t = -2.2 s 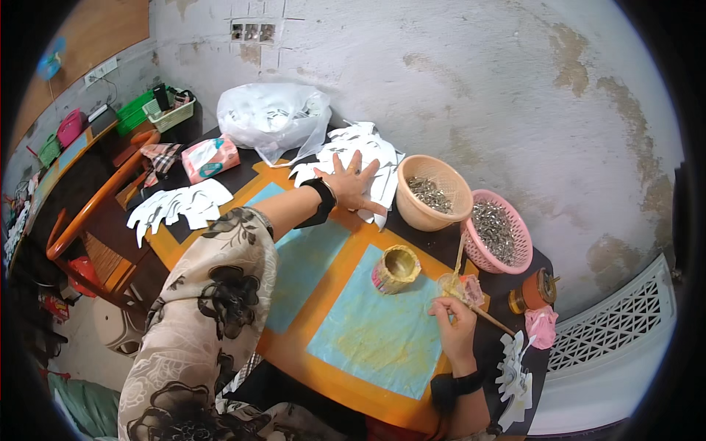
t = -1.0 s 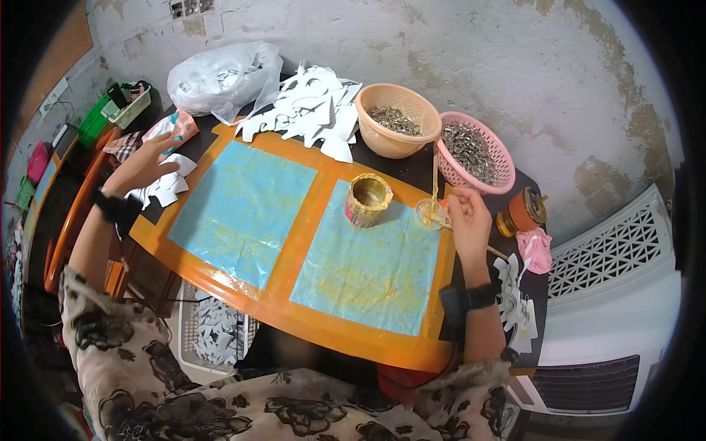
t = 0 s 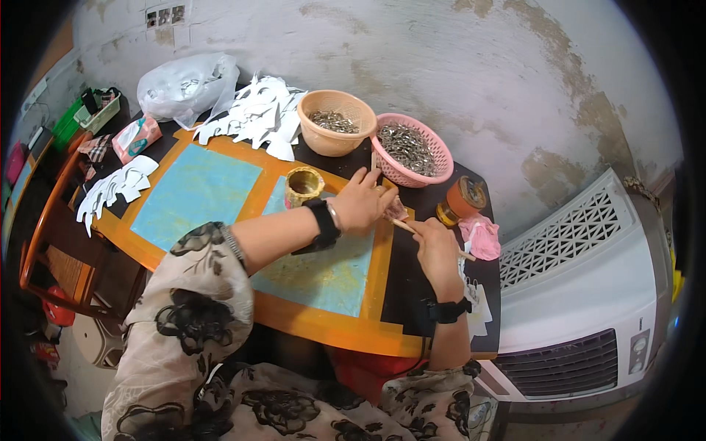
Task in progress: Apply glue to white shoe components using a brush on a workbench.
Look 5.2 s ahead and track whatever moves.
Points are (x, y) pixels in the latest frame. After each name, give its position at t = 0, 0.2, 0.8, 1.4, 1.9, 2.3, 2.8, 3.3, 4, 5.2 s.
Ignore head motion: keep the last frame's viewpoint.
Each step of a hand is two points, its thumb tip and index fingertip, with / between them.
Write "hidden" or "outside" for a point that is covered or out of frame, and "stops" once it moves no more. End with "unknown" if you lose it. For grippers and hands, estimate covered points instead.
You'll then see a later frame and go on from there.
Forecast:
long wooden glue brush: (428, 237) (437, 246) (509, 252) (483, 227) (382, 172) (407, 190) (414, 187) (390, 183) (308, 123) (348, 155)
white notched shoe component: hidden hidden hidden hidden hidden (123, 183) (117, 163) (179, 254) (178, 243) (177, 244)
left hand: (367, 224)/(397, 189) (371, 220)/(396, 190) (390, 218)/(406, 207) (168, 191)/(171, 170) (134, 188)/(131, 175) (133, 183)/(131, 175) (117, 168)/(115, 170) (174, 272)/(174, 249) (181, 267)/(175, 239) (208, 291)/(203, 283)
right hand: (418, 237)/(412, 226) (419, 244)/(412, 232) (512, 262)/(504, 250) (540, 256)/(530, 233) (482, 206)/(472, 180) (483, 214)/(470, 196) (480, 211)/(464, 199) (469, 203)/(453, 192) (357, 175)/(353, 169) (409, 172)/(390, 180)

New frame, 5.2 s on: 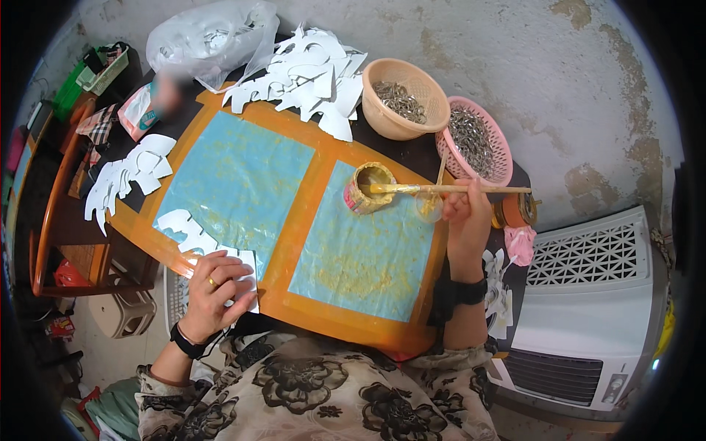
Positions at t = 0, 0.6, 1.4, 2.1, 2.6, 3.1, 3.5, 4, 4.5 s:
long wooden glue brush: (450, 189) (451, 187) (261, 185) (255, 203) (259, 199) (256, 203) (261, 213) (265, 229) (255, 235)
left hand: (251, 295)/(246, 287) (188, 247)/(185, 236) (178, 242)/(183, 233) stops
right hand: (478, 180)/(457, 183) (501, 179)/(475, 176) (254, 185)/(246, 182) (246, 204)/(239, 197) (249, 205)/(240, 201) (250, 207)/(241, 206) (255, 215)/(245, 213) (253, 231)/(241, 226) (241, 242)/(228, 232)

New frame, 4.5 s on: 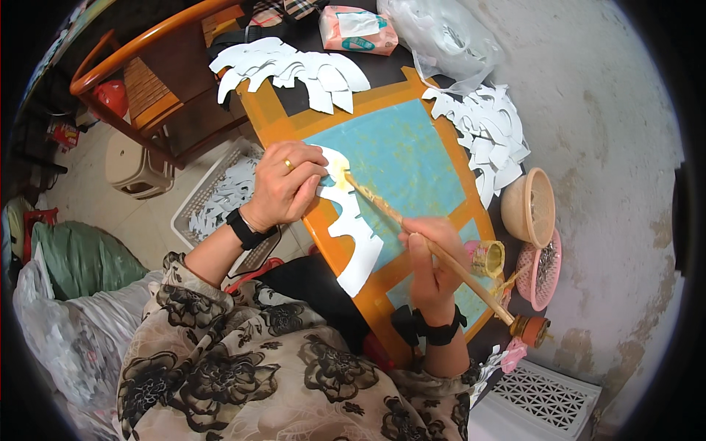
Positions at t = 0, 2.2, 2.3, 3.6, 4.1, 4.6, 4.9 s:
long wooden glue brush: (430, 245) (529, 284) (531, 285) (477, 247) (443, 221) (441, 241) (440, 243)
right hand: (408, 238)/(407, 223) (525, 273)/(516, 275) (523, 270)/(513, 272) (510, 253)/(491, 247) (449, 215)/(431, 212) (451, 234)/(434, 231) (447, 239)/(432, 234)

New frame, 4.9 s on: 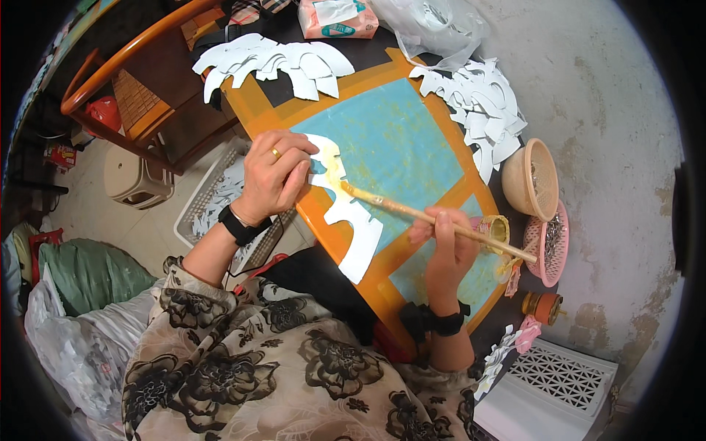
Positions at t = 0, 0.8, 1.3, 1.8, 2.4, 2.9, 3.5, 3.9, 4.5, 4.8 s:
long wooden glue brush: (439, 222) (429, 246) (435, 264) (437, 270) (427, 288) (433, 292) (416, 311) (428, 313) (534, 266) (536, 257)
right hand: (446, 217)/(430, 213) (415, 236)/(411, 228) (424, 258)/(417, 251) (428, 262)/(419, 254) (413, 280)/(413, 269) (420, 288)/(418, 277) (407, 307)/(406, 295) (424, 311)/(426, 300) (531, 252)/(520, 253) (555, 255)/(539, 252)

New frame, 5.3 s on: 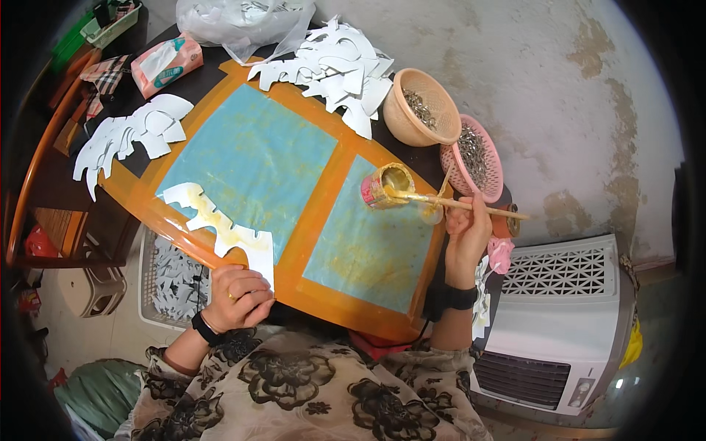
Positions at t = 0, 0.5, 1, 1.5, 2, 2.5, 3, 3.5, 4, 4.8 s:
long wooden glue brush: (457, 204) (414, 204) (345, 226) (346, 246) (345, 258) (337, 262) (346, 275) (353, 286) (344, 293) (483, 226)
right hand: (482, 193)/(464, 199) (459, 192)/(439, 194) (353, 212)/(340, 221) (350, 239)/(340, 241) (340, 257)/(331, 253) (326, 261)/(318, 254) (338, 274)/(326, 265) (358, 296)/(347, 285) (337, 290)/(326, 283) (493, 221)/(478, 216)

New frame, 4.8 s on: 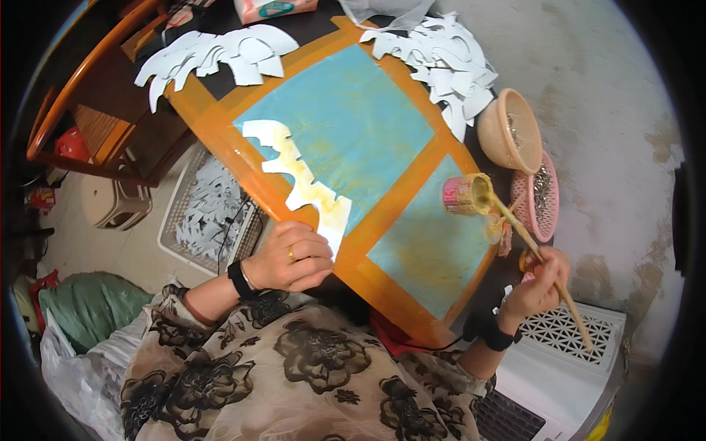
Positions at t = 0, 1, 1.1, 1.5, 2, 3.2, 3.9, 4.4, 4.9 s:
long wooden glue brush: (542, 262) (527, 247) (516, 244) (428, 257) (416, 293) (416, 290) (430, 266) (404, 272) (405, 283)
right hand: (551, 262)/(540, 252) (550, 243)/(530, 242) (542, 240)/(522, 240) (429, 250)/(422, 248) (406, 281)/(405, 274) (403, 290)/(404, 278) (418, 271)/(419, 258) (388, 269)/(388, 254) (396, 289)/(398, 275)

